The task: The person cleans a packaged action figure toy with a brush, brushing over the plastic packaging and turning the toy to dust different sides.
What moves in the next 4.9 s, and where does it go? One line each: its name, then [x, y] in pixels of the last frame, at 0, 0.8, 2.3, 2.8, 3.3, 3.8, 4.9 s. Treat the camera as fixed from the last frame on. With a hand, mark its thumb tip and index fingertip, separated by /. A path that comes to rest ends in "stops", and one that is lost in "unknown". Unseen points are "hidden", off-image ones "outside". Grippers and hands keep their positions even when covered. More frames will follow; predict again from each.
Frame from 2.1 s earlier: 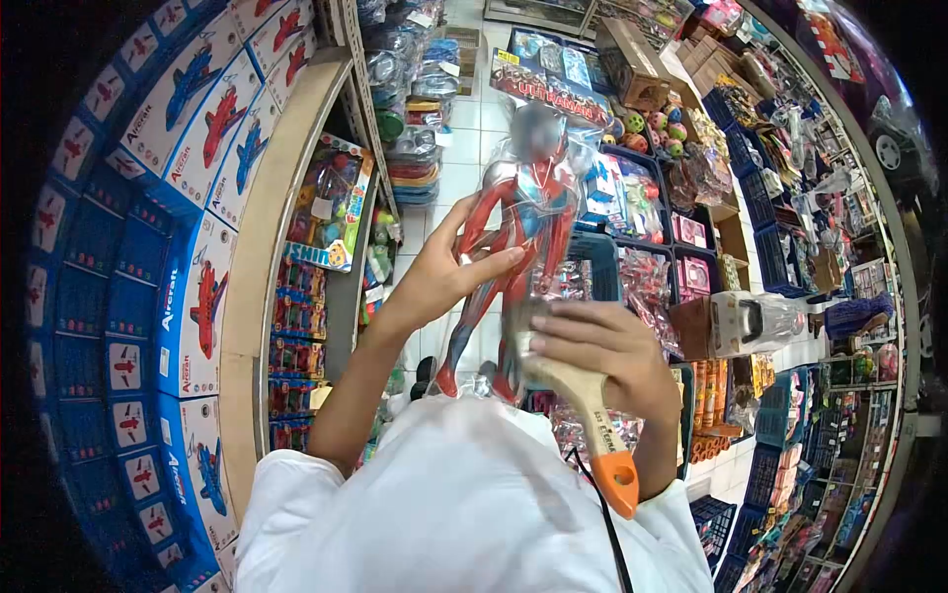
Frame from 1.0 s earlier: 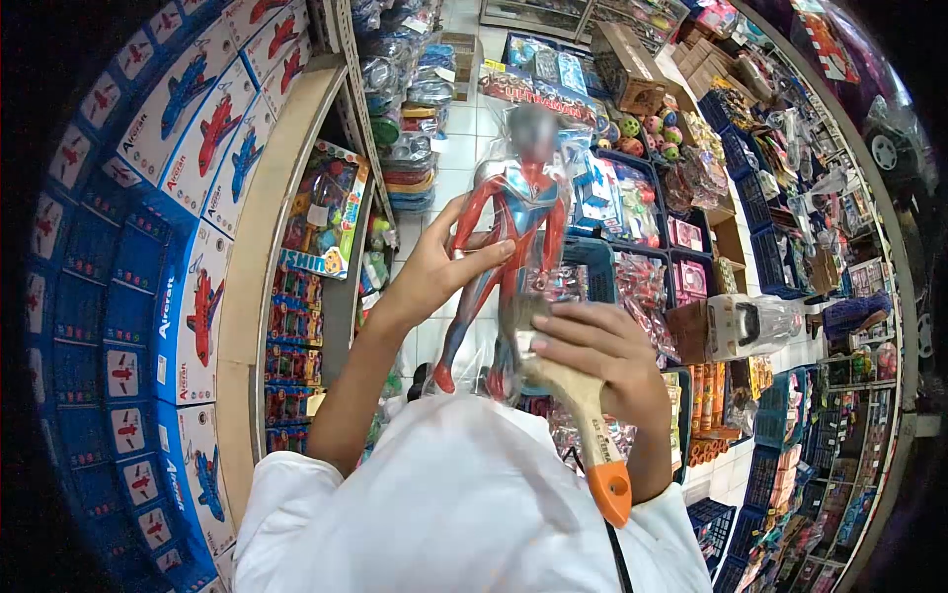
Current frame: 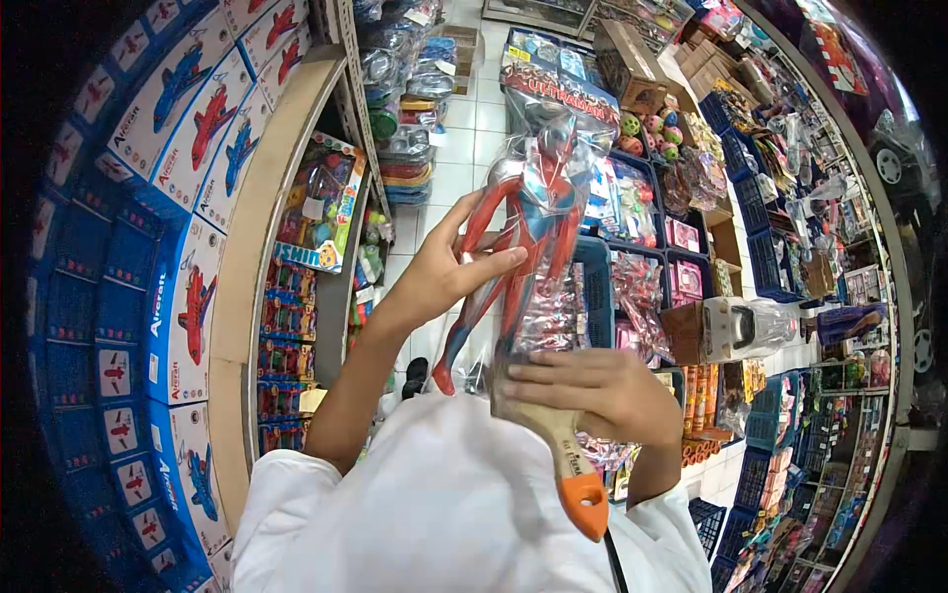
red action figure in clear plastic packaging: [529, 231] hidden [523, 228] [512, 233] [435, 217] [433, 234] [448, 302]
wooden paintbrush with orange handle tip: [551, 423] [546, 430] [598, 378] [643, 310] [575, 358] [503, 367] [556, 281]
right hand: [555, 425]/[511, 400] [548, 432]/[519, 388] [563, 406]/[560, 378] [598, 313]/[614, 274] [531, 383]/[520, 356] [495, 347]/[475, 313] [529, 303]/[534, 269]

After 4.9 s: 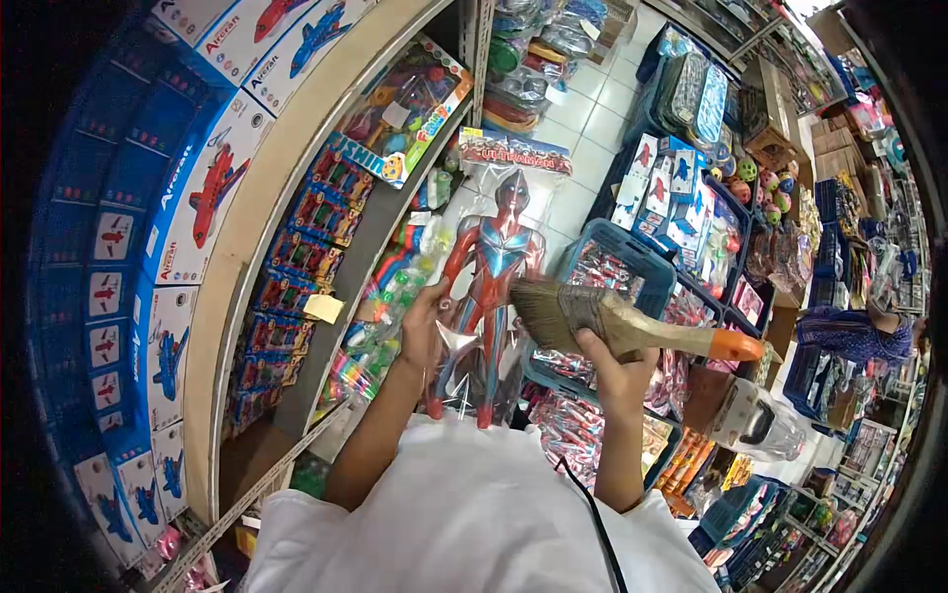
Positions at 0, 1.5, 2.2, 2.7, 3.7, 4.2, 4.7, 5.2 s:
red action figure in clear plastic packaging: [493, 279] [474, 220] [396, 304] [404, 297] [546, 359] [535, 361] [545, 370] [504, 365]
wooden paintbrush with orange handle tip: [619, 325] [461, 468] [516, 460] [498, 491] [714, 487] [588, 519] [532, 538] [601, 499]
left hand: [434, 280]/[465, 268] [440, 368]/[448, 332] [366, 356]/[367, 301] [365, 374]/[377, 292] [491, 381]/[523, 315] [469, 399]/[502, 318] [484, 400]/[520, 323] [463, 392]/[511, 322]
right hand: [578, 335]/[602, 297] [455, 507]/[430, 506] [469, 458]/[464, 429] [478, 476]/[468, 456] [696, 500]/[727, 453] [517, 515]/[538, 492] [505, 516]/[506, 497] [531, 468]/[566, 452]

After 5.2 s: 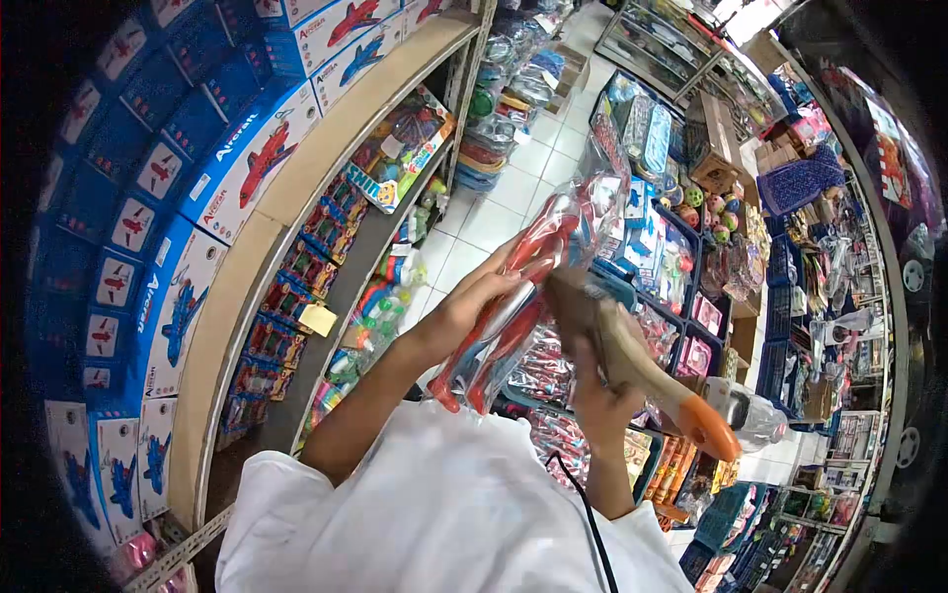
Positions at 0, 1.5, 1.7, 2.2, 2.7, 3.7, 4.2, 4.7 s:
red action figure in clear plastic packaging: [536, 264] [499, 261] [490, 262] [496, 272] [490, 284] [526, 276] [505, 274] [493, 289]
wooden paintbrush with orange handle tip: [630, 356] [524, 385] [503, 406] [562, 349] [596, 285] [549, 351] [542, 341] [649, 276]
left hand: [512, 277]/[535, 241] [468, 253]/[496, 218] [465, 252]/[493, 215] [467, 265]/[497, 232] [470, 282]/[496, 239] [475, 357]/[489, 266] [462, 363]/[471, 267] [486, 338]/[480, 279]
right hand: [567, 347]/[594, 315] [490, 367]/[488, 327] [475, 392]/[462, 359] [512, 361]/[511, 319] [551, 287]/[569, 246] [518, 368]/[494, 334] [516, 360]/[500, 318] [580, 297]/[623, 251]

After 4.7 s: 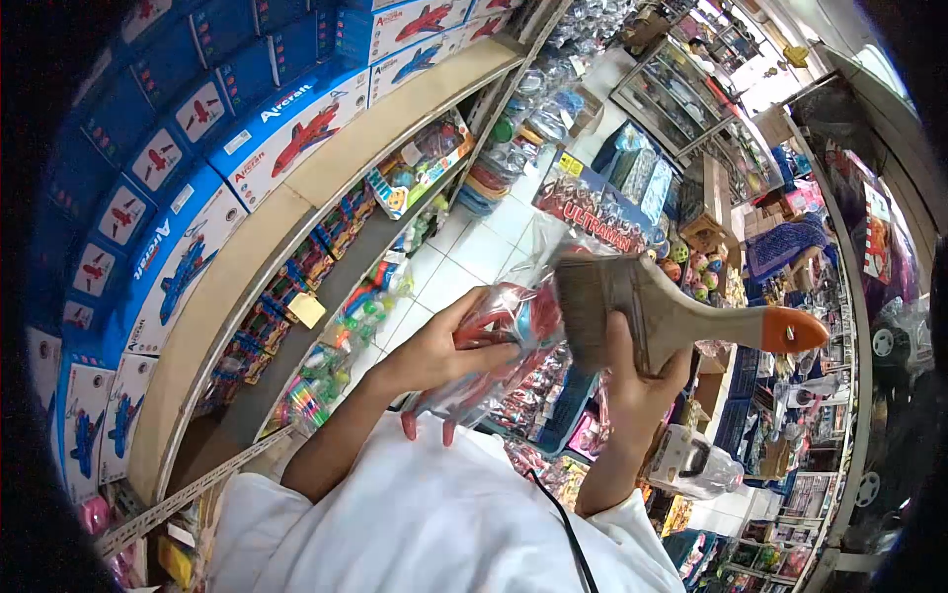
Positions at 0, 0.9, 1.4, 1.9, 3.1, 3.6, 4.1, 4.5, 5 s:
red action figure in clear plastic packaging: [524, 308] [517, 306] [515, 295] [520, 293] [524, 289] [510, 284] [493, 280] [476, 280] [514, 292]
wooden paintbrush with orange handle tip: [667, 316] [644, 335] [589, 368] [639, 359] [731, 317] [722, 277] [740, 277] [740, 284] [723, 279]
left hand: [513, 352]/[511, 297] [517, 352]/[510, 292] [504, 337]/[494, 272] [509, 340]/[497, 276] [504, 349]/[497, 287] [487, 341]/[477, 282] [475, 335]/[470, 270] [460, 343]/[454, 280] [491, 343]/[482, 285]
right hand: [608, 326]/[647, 293] [586, 334]/[609, 291] [562, 349]/[576, 304] [598, 344]/[622, 309] [685, 305]/[724, 290] [669, 264]/[704, 255] [711, 260]/[727, 258] [723, 269]/[743, 270] [680, 257]/[737, 244]

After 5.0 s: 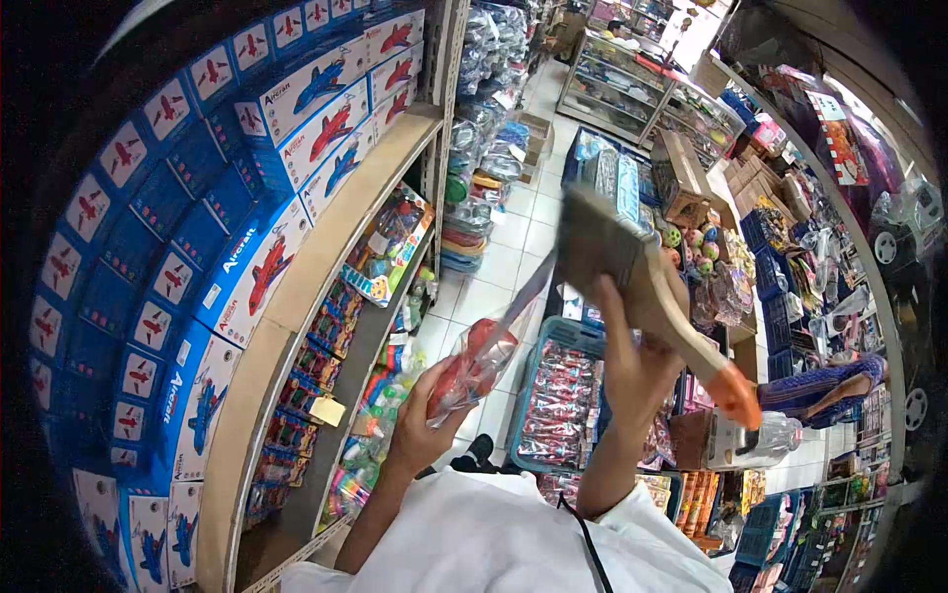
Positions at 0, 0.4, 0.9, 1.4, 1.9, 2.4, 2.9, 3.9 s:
red action figure in clear plastic packaging: [477, 360] [482, 362] [463, 377] [402, 370] [367, 402] stops
wooden paintbrush with orange handle tip: [647, 294] [646, 294] [604, 351] [545, 281] [302, 269] [294, 358] [301, 320] [290, 323]
left hand: [471, 411]/[445, 363] [475, 412]/[449, 365] [474, 414]/[449, 366] [419, 402]/[390, 376] [364, 411]/[347, 396] [358, 409]/[342, 394] [351, 409]/[336, 394] [351, 414]/[342, 399]
right hand: [593, 291]/[652, 251] [605, 293]/[649, 254] [570, 375]/[595, 301] [520, 282]/[537, 258] [288, 293]/[299, 281] [302, 361]/[270, 364] [306, 335]/[278, 335] [305, 319]/[263, 322]

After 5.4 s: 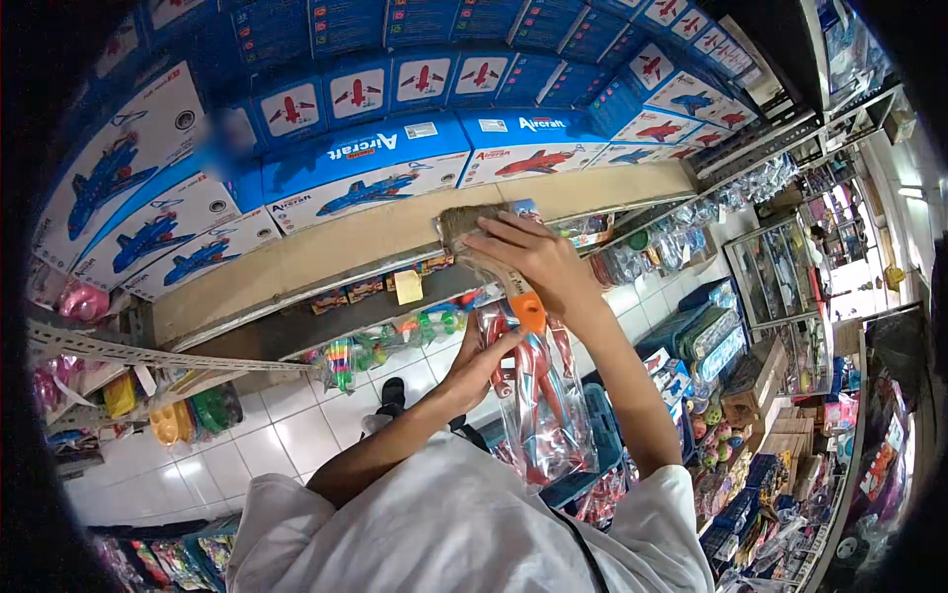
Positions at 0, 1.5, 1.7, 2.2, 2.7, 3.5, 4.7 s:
red action figure in clear plastic packaging: [530, 360] [519, 312] [559, 321] [637, 333] [638, 357] [623, 361] [618, 397]
wooden paintbrush with orange handle tip: [493, 262] [675, 328] [656, 406] [660, 463] [664, 455] [616, 464] [587, 509]
left hand: [520, 330]/[502, 303] [513, 337]/[498, 304] [552, 353]/[538, 313] [622, 361]/[618, 340] [628, 388]/[628, 355] [597, 377]/[614, 346] [597, 412]/[610, 382]
right hand: [506, 268]/[472, 237] [663, 329]/[659, 316] [650, 399]/[653, 392] [659, 455]/[661, 448] [657, 446]/[666, 440] [618, 454]/[625, 450] [562, 486]/[591, 483]

